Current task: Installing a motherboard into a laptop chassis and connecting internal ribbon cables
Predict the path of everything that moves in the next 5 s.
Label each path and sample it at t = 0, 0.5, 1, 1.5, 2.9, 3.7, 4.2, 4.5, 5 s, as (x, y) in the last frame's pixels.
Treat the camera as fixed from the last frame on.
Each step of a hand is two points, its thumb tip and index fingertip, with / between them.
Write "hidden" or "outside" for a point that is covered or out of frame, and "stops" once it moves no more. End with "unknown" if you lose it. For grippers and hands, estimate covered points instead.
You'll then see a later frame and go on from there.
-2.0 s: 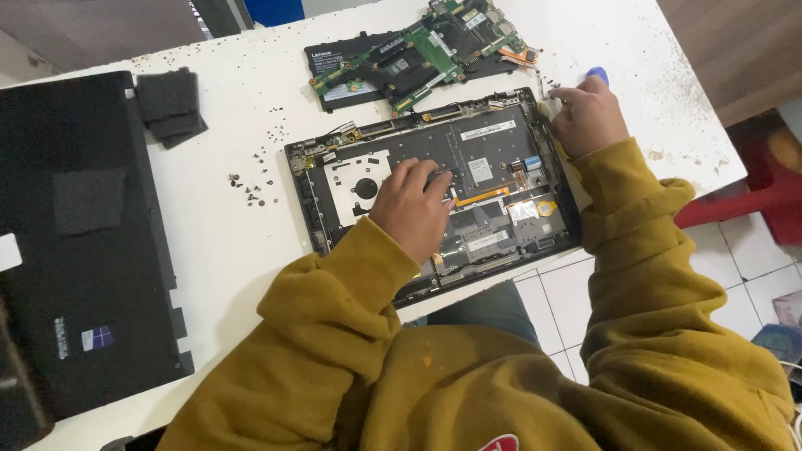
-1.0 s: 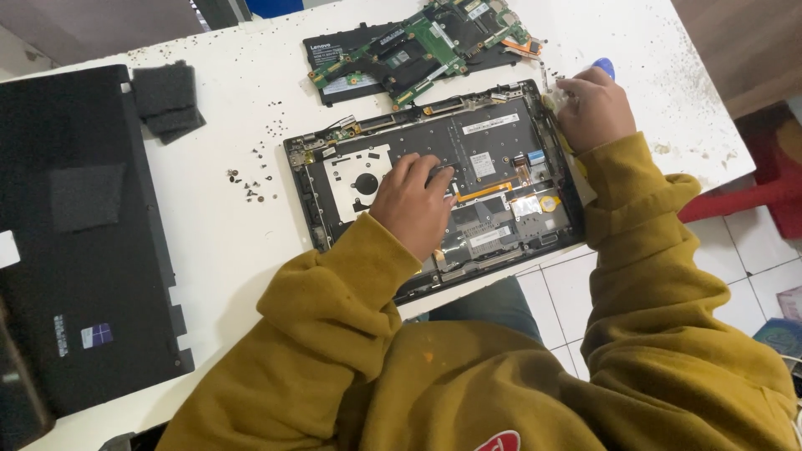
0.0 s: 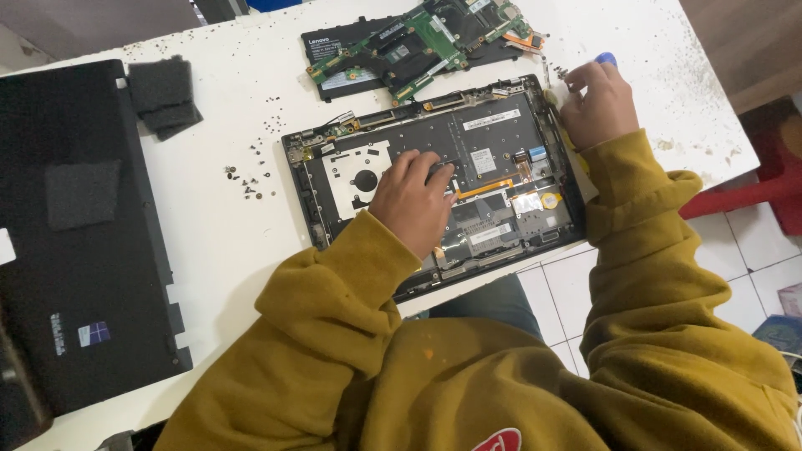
green laptop motherboard: (435, 39) (435, 39) (435, 39) (435, 39) (435, 39) (449, 37) (435, 36) (434, 34) (474, 10)
left hand: (452, 196)/(450, 169) (452, 196)/(450, 171) (452, 196)/(451, 170) (453, 196)/(451, 169) (440, 174)/(443, 155) (428, 62)/(408, 26) (448, 87)/(409, 15) (446, 81)/(407, 10) (475, 84)/outside
right hand: (580, 97)/(568, 86) (576, 89)/(563, 78) (575, 89)/(564, 81) (570, 89)/(563, 86) (594, 133)/(596, 125) (599, 156)/(604, 144) stops

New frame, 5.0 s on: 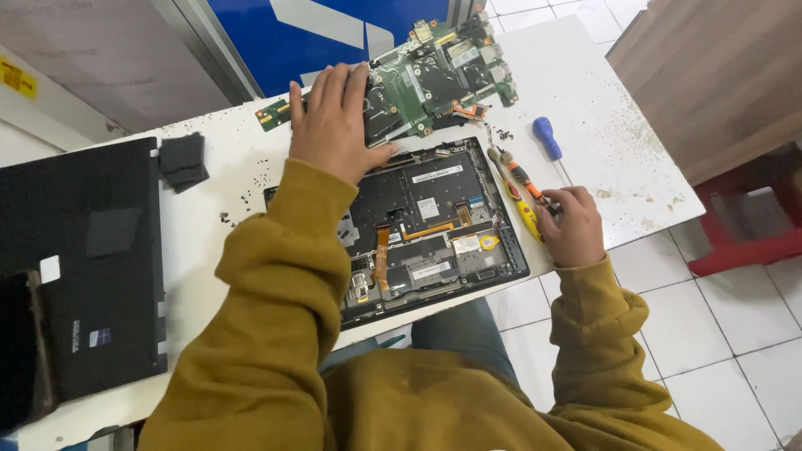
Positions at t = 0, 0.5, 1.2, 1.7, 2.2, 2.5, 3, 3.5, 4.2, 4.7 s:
green laptop motherboard: (401, 94) (373, 237) (343, 303) (279, 262) (315, 247) (335, 240) (393, 218) (402, 201) (410, 196) (412, 196)
orange ribbon cable: (381, 257) (381, 257) (381, 257) (381, 257) (384, 279) (381, 286) (385, 282) (386, 256) stops
left hand: (399, 148)/(364, 68) (360, 291)/(331, 220) (329, 362)/(307, 288) (275, 333)/(224, 262) (309, 308)/(272, 243) (327, 294)/(297, 231) (383, 263)/(363, 208) (389, 247)/(372, 194) (390, 238)/(380, 187) (391, 237)/(384, 188)
right hand: (538, 206)/(544, 194) (544, 204)/(546, 194) (547, 205)/(548, 197) (548, 202)/(549, 189) (395, 267)/(383, 262) (397, 282)/(384, 273) (409, 318)/(390, 307) (421, 303)/(409, 292) (496, 226)/(500, 205) (508, 226)/(510, 214)

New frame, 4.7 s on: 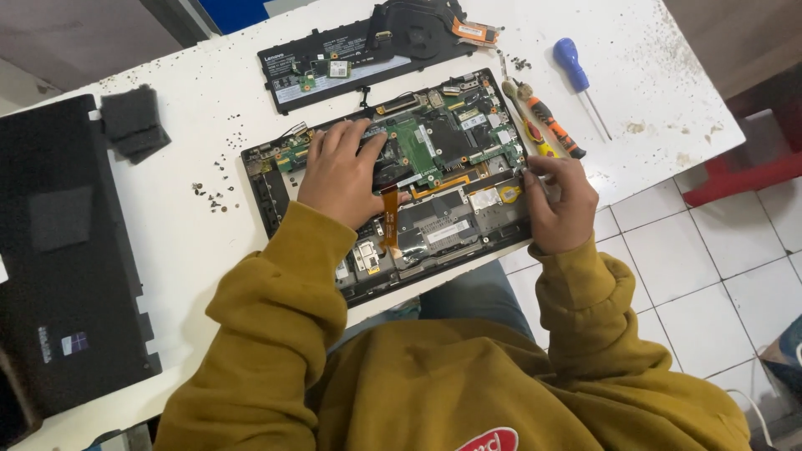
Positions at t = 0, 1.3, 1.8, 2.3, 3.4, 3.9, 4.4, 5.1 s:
yellow-handled brush tool: (531, 130) (531, 130) (531, 130) (518, 96) (520, 94) (541, 103) (537, 98) hidden
orange and black screwdriver: (554, 125) (554, 125) (554, 125) (554, 125) (554, 125) (563, 123) (571, 121) (581, 117)
left hand: (398, 195)/(384, 138) (373, 190)/(390, 138) (375, 193)/(398, 150) (379, 190)/(398, 148) (380, 190)/(399, 144) (382, 188)/(398, 144) (384, 187)/(397, 145) (413, 186)/(400, 142)
right hand: (531, 173)/(534, 159) (529, 167)/(528, 151) (525, 123)/(522, 110) (537, 121)/(529, 114) (536, 112)/(533, 112) (551, 113)/(548, 100) (551, 109)/(545, 101) (512, 95)/(491, 86)

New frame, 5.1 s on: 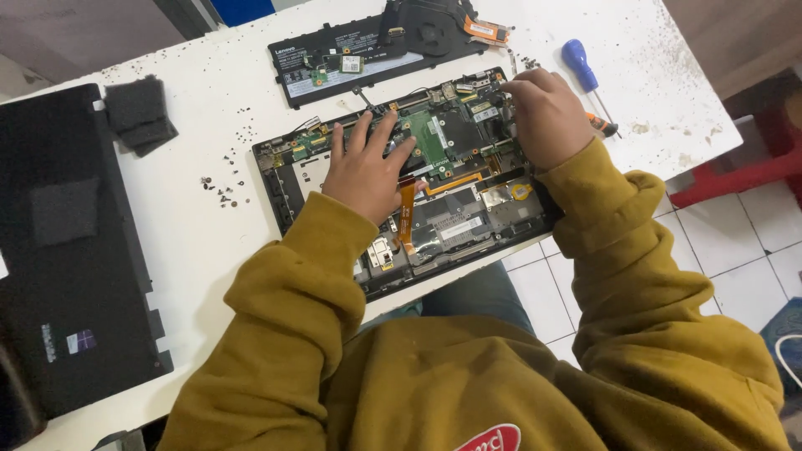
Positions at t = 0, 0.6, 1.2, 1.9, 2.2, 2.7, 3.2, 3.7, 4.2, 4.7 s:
left hand: (425, 184)/(412, 139) (401, 186)/(413, 148) (413, 181)/(413, 150) (423, 185)/(413, 155) (419, 183)/(414, 147) (397, 186)/(397, 143) (390, 168)/(402, 143) stops

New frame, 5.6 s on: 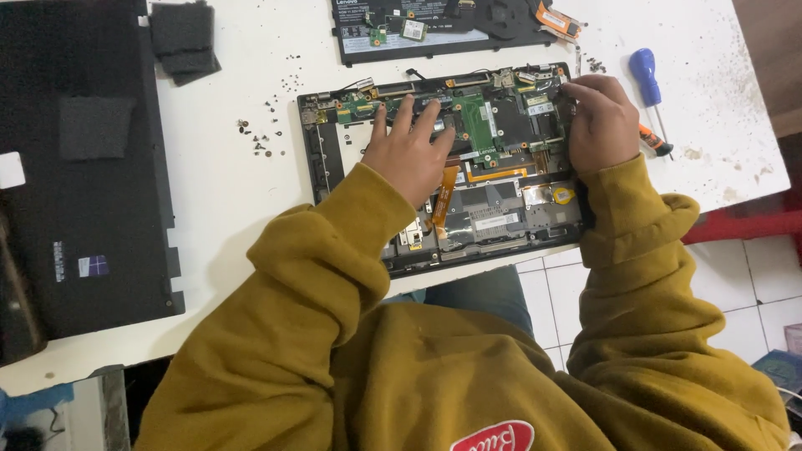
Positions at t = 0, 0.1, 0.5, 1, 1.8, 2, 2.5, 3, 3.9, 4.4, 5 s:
left hand: (436, 150)/(447, 133) (436, 151)/(448, 131) (433, 152)/(448, 133) (437, 155)/(450, 134) (434, 162)/(449, 139) (429, 161)/(450, 140) (432, 166)/(444, 120) (437, 158)/(449, 136) (438, 172)/(444, 124) stops
right hand: (592, 109)/(565, 86) (592, 108)/(564, 87) (594, 108)/(565, 86) (593, 106)/(565, 88) (592, 109)/(565, 88) (591, 109)/(564, 90) (591, 107)/(565, 87) (591, 106)/(565, 89) (604, 106)/(580, 91) (610, 110)/(580, 93) (608, 114)/(579, 94)

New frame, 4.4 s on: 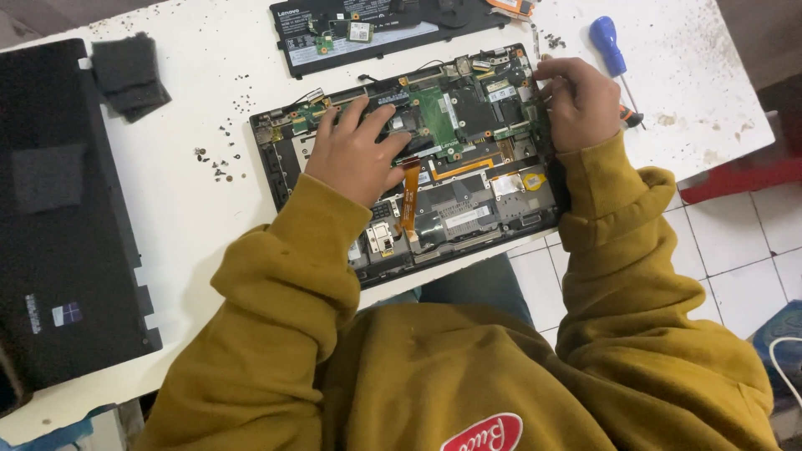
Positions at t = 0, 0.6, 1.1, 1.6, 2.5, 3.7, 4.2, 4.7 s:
left hand: (404, 172)/(404, 138) (404, 170)/(408, 128) (402, 174)/(404, 122) (401, 174)/(396, 119) (417, 162)/(401, 97) (417, 162)/(397, 105) stops

